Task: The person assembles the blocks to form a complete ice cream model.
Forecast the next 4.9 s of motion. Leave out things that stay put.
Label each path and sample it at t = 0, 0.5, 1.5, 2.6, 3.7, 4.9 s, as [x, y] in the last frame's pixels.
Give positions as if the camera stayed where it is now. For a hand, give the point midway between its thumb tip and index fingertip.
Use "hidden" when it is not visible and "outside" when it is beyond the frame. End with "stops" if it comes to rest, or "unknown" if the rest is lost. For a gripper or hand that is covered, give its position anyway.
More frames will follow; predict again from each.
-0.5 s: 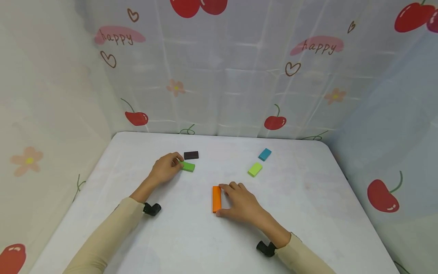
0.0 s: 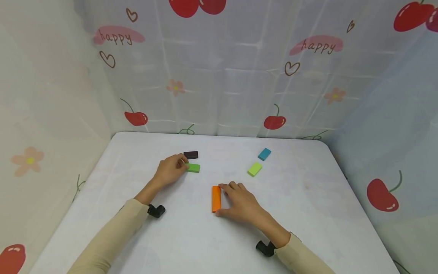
green block: [192, 167] [199, 168] [211, 171] [217, 177] [217, 181] [216, 181]
left hand: [190, 165] [196, 166] [208, 169] [214, 175] [214, 180] [213, 180]

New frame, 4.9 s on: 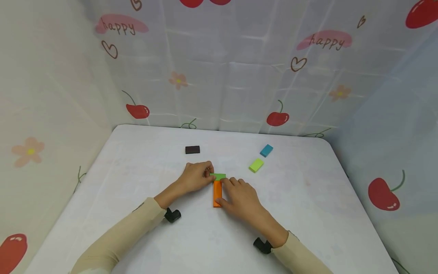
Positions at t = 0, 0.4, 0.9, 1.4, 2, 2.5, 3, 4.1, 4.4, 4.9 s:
dark brown block: [192, 149] [192, 149] [192, 149] [192, 149] [192, 149] [193, 150] [193, 150] [205, 152] [211, 152] [215, 153]
left hand: [215, 176] [216, 176] [216, 176] [212, 171] [190, 146] [190, 147] [191, 147] [203, 149] [208, 150] [214, 151]

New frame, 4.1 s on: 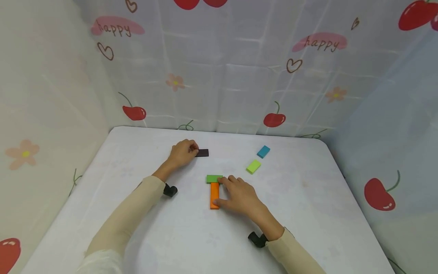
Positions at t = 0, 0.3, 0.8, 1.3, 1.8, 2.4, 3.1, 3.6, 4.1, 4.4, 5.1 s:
dark brown block: [202, 153] [208, 154] [212, 154] [216, 155] [216, 157] [217, 160] [217, 163] [216, 166] [216, 168] stops
left hand: [200, 151] [205, 151] [211, 152] [215, 153] [215, 155] [215, 158] [215, 161] [215, 165] [215, 167] stops

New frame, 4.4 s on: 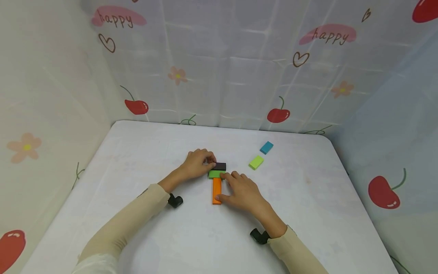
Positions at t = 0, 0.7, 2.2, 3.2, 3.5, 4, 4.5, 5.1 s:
left hand: [217, 164] [217, 165] [218, 184] stops
right hand: [220, 187] [220, 187] [221, 186] [262, 158] stops

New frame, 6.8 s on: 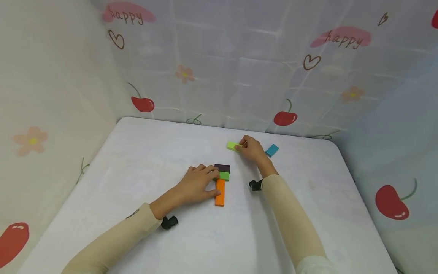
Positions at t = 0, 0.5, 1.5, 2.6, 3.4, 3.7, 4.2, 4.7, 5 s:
lime yellow block: [233, 145] [227, 145] [224, 148] [222, 156] [222, 160] stops
right hand: [240, 146] [234, 145] [230, 148] [228, 156] [227, 160] stops

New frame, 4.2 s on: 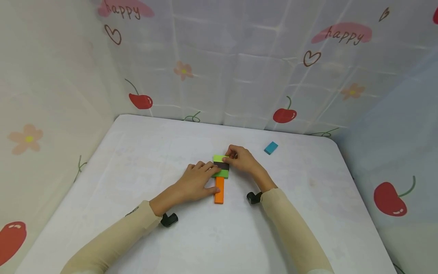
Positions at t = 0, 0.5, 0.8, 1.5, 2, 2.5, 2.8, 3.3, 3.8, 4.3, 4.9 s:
right hand: [226, 159] [227, 158] [227, 159] [228, 157] [257, 146] [275, 143] [275, 144] [275, 145] [279, 148] [277, 147] [268, 146]

